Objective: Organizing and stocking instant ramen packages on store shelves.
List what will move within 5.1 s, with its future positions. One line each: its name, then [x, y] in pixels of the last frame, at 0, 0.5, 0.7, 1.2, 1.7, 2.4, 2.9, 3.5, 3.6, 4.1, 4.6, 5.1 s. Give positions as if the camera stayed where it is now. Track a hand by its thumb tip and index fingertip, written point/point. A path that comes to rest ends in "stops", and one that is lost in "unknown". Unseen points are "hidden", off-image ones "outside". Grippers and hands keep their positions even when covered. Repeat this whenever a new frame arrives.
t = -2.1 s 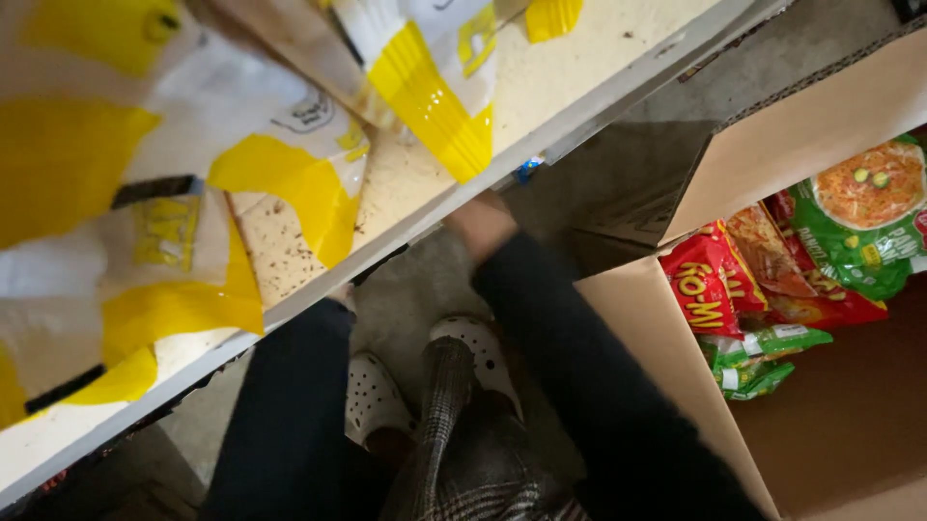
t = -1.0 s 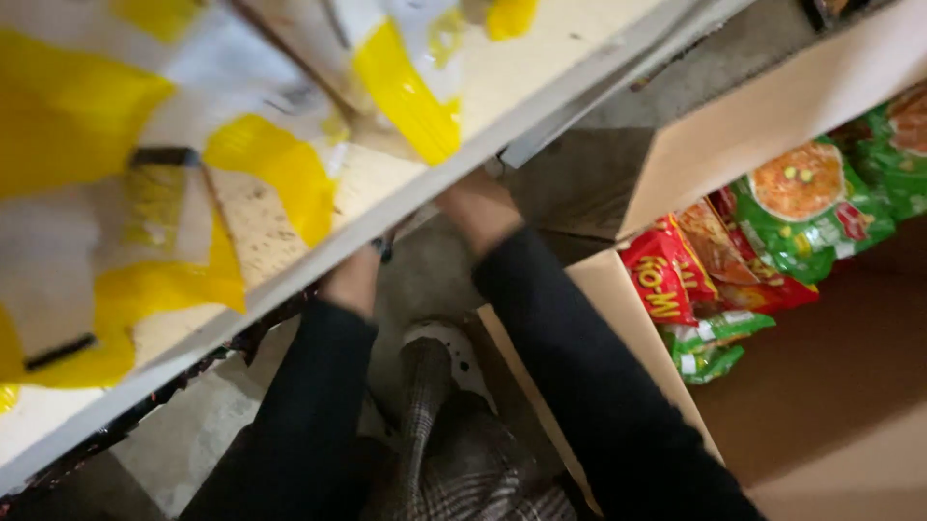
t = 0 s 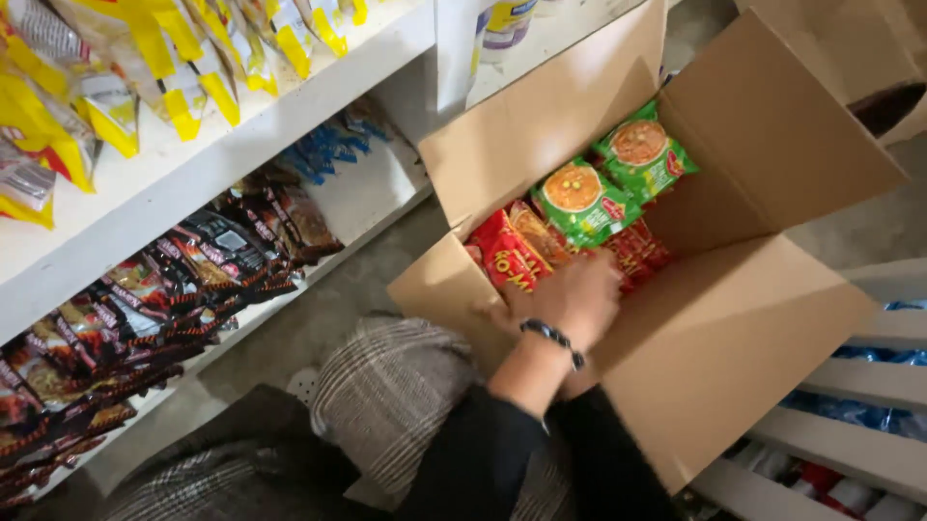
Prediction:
bunch of green noodle packets: [571, 279] [571, 272] [574, 267] [590, 231] [218, 359] [234, 353] [227, 340] [199, 335] [192, 335] [144, 345] [144, 348] [228, 346]
left hand: [617, 283]/[608, 280] [548, 297]/[547, 299] [545, 293]/[546, 294] [544, 346]/[494, 248] [88, 419]/[124, 342] [76, 427]/[107, 364] [170, 381]/[162, 343] [99, 398]/[164, 337] [100, 399]/[156, 339] [60, 427]/[104, 363] [49, 435]/[98, 372] [133, 409]/[159, 348]
right hand: [556, 271]/[569, 253] [557, 275]/[561, 280] [557, 299]/[550, 291] [625, 284]/[588, 213] [325, 416]/[233, 373] [233, 332]/[235, 304] [212, 331]/[211, 283] [244, 316]/[234, 291] [246, 306]/[238, 277] [225, 398]/[237, 394] [229, 398]/[235, 395] [193, 395]/[197, 306]

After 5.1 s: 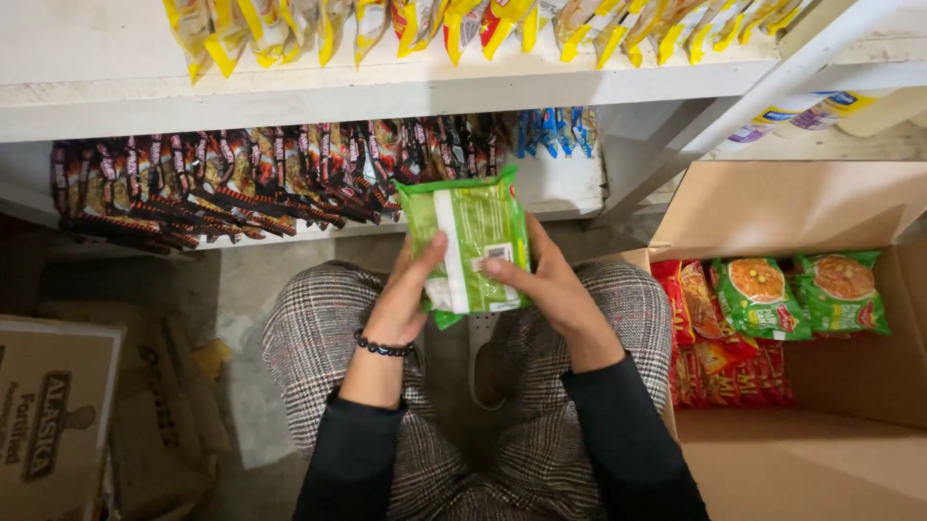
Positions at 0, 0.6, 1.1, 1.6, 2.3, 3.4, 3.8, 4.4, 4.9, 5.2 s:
bunch of green noodle packets: [466, 243] [541, 188] [528, 221] [513, 239] [489, 181] stops
green Pancit Canton packet: [760, 298] [760, 298] [760, 298] [760, 298] [760, 298] [725, 316] [716, 320] [746, 306] [506, 167] [377, 180]
green Pancit Canton packet: [842, 292] [842, 292] [842, 292] [842, 292] [842, 292] [842, 292] [845, 302] [885, 314] [589, 180] [406, 178]
left hand: [437, 241]/[445, 214] [523, 201]/[513, 195] [515, 186]/[512, 194] [518, 219]/[505, 192] [554, 179]/[559, 153] [739, 309]/[709, 291] [727, 317]/[691, 306] [754, 311]/[719, 293] [490, 208]/[504, 169] [411, 207]/[359, 152]
right hand: [497, 257]/[501, 204] [538, 196]/[577, 153] [525, 213]/[553, 174] [520, 221]/[523, 205] [539, 198]/[544, 202] [771, 341]/[808, 335] [833, 337]/[822, 341] [872, 355]/[851, 342] [600, 250]/[636, 190] [502, 205]/[529, 137]

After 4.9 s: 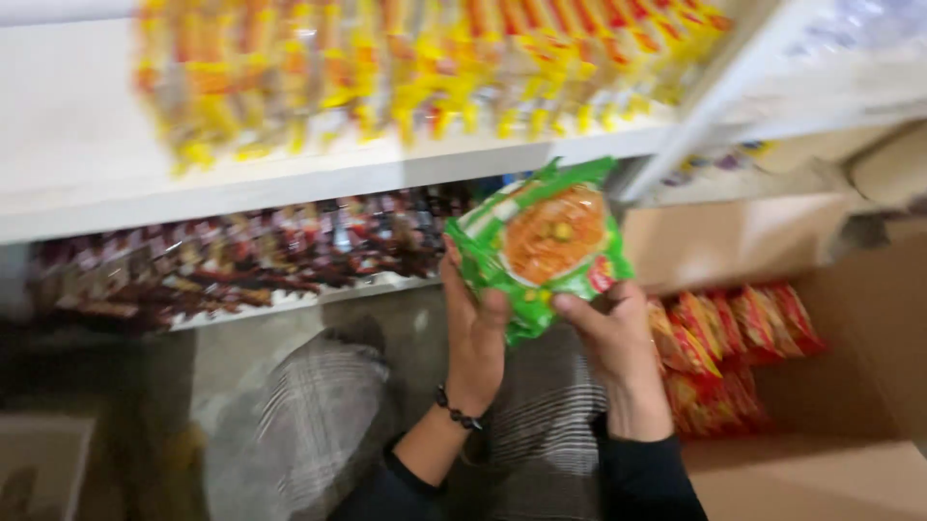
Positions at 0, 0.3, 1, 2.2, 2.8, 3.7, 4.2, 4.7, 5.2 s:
green Pancit Canton packet: [485, 232] [373, 252] [389, 282] [392, 245] [380, 253] [362, 264] [357, 242] [361, 229] [356, 211]
green Pancit Canton packet: [550, 246] [425, 254] [422, 294] [418, 263] [419, 260] [427, 236] [426, 235] [390, 260] [386, 255]
left hand: [477, 272]/[484, 237] [412, 274]/[364, 232] [415, 321]/[377, 262] [334, 277]/[340, 256] [334, 259]/[338, 280] [326, 269]/[338, 287] [390, 293]/[397, 296] [368, 272]/[358, 258] [371, 277]/[334, 254]
right hand: [569, 295]/[593, 243] [486, 265]/[502, 208] [472, 192]/[464, 192] [427, 230]/[424, 211] [428, 233]/[425, 212] [443, 208]/[438, 193] [438, 214]/[448, 181] [406, 246]/[421, 204] [443, 197]/[442, 211]

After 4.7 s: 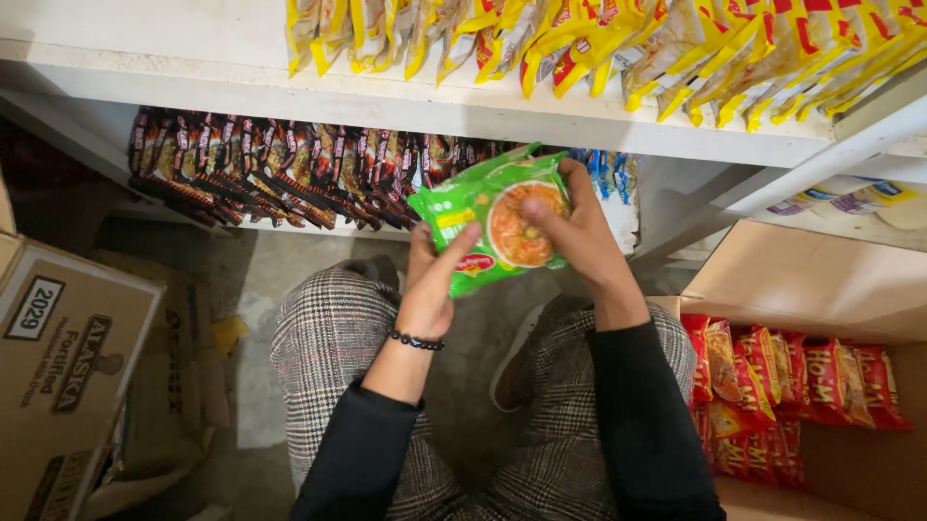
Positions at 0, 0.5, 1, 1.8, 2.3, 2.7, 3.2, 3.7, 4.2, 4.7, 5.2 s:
green Pancit Canton packet: [471, 181] [473, 161] [539, 177] [618, 197] [609, 206] [577, 220] [627, 216] [602, 215] [579, 215] [609, 207] [609, 207]
green Pancit Canton packet: [495, 223] [495, 217] [477, 235] [633, 238] [625, 211] [584, 223] [641, 217] [619, 218] [597, 218] [627, 217] [627, 217]
left hand: [473, 230]/[460, 210] [478, 236]/[442, 201] [456, 227]/[456, 213] [595, 231]/[570, 211] [641, 218]/[624, 209] [584, 169]/[562, 160] [650, 211]/[633, 219] [613, 232]/[604, 196] [588, 246]/[602, 217] [620, 268]/[613, 257] [864, 384]/[847, 349]
right hand: [519, 213]/[543, 171] [575, 170]/[566, 185] [518, 194]/[552, 177] [638, 247]/[633, 225] [630, 229]/[664, 209] [578, 191]/[599, 154] [637, 232]/[666, 206] [601, 239]/[621, 204] [603, 238]/[627, 201] [621, 277]/[610, 265] [722, 360]/[713, 340]

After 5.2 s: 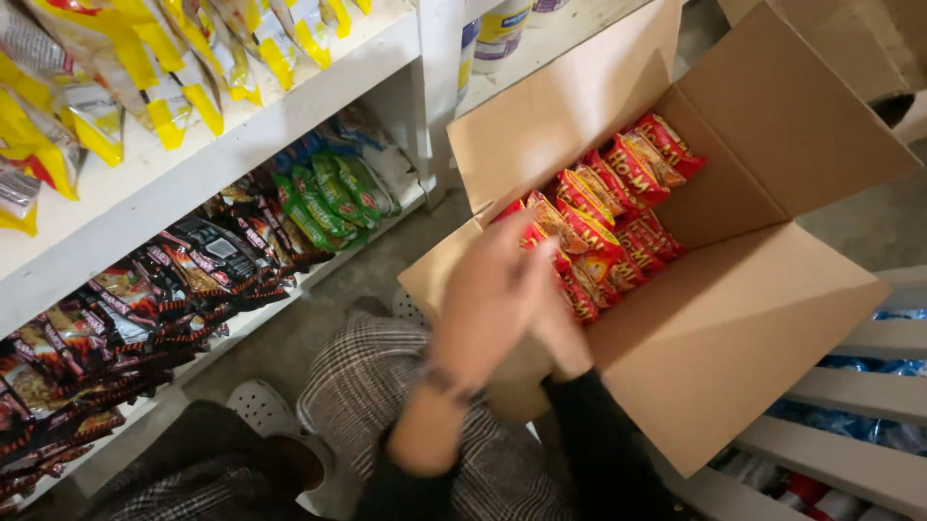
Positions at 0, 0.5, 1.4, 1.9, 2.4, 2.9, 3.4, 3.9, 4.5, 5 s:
bunch of red Ho-Mi packets: [533, 229] [537, 237] [589, 211] [553, 223] [559, 246] [553, 258] [542, 266] [540, 254] [557, 220] [537, 217]
left hand: [545, 247]/[525, 215] [568, 296]/[540, 299] [533, 209]/[514, 201] [564, 242]/[523, 200] [581, 257]/[524, 206] [528, 215]/[524, 226] [552, 225]/[498, 217] [515, 212]/[500, 226] [567, 226]/[523, 200] [550, 216]/[505, 199]
right hand: [492, 276]/[477, 261] [557, 241]/[559, 226] [598, 226]/[590, 204] [585, 237]/[584, 194] [603, 214]/[590, 197] [593, 213]/[578, 208] [573, 222]/[562, 215] [613, 225]/[569, 211] [595, 234]/[565, 223] [578, 230]/[576, 221]

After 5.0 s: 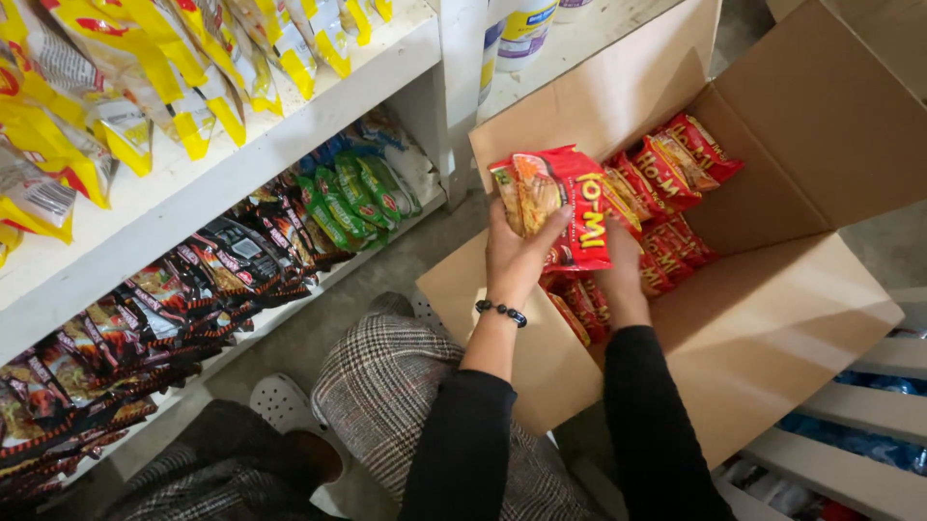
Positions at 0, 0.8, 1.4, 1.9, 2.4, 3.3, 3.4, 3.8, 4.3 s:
bunch of red Ho-Mi packets: [553, 210] [579, 213] [356, 395] [174, 519] [199, 496] [204, 493] [203, 496] [198, 503] [202, 503]
left hand: [566, 209]/[520, 190] [563, 213]/[554, 190] [306, 452]/[318, 336] outside/[158, 493] outside/[166, 485] outside/[182, 481] outside/[183, 482] outside/[174, 487] outside/[178, 485]
right hand: [597, 223]/[596, 213] [626, 236]/[623, 206] [472, 487]/[459, 288] outside/[185, 456] [239, 516]/[213, 436] [233, 511]/[218, 431] [228, 518]/[212, 436] stops

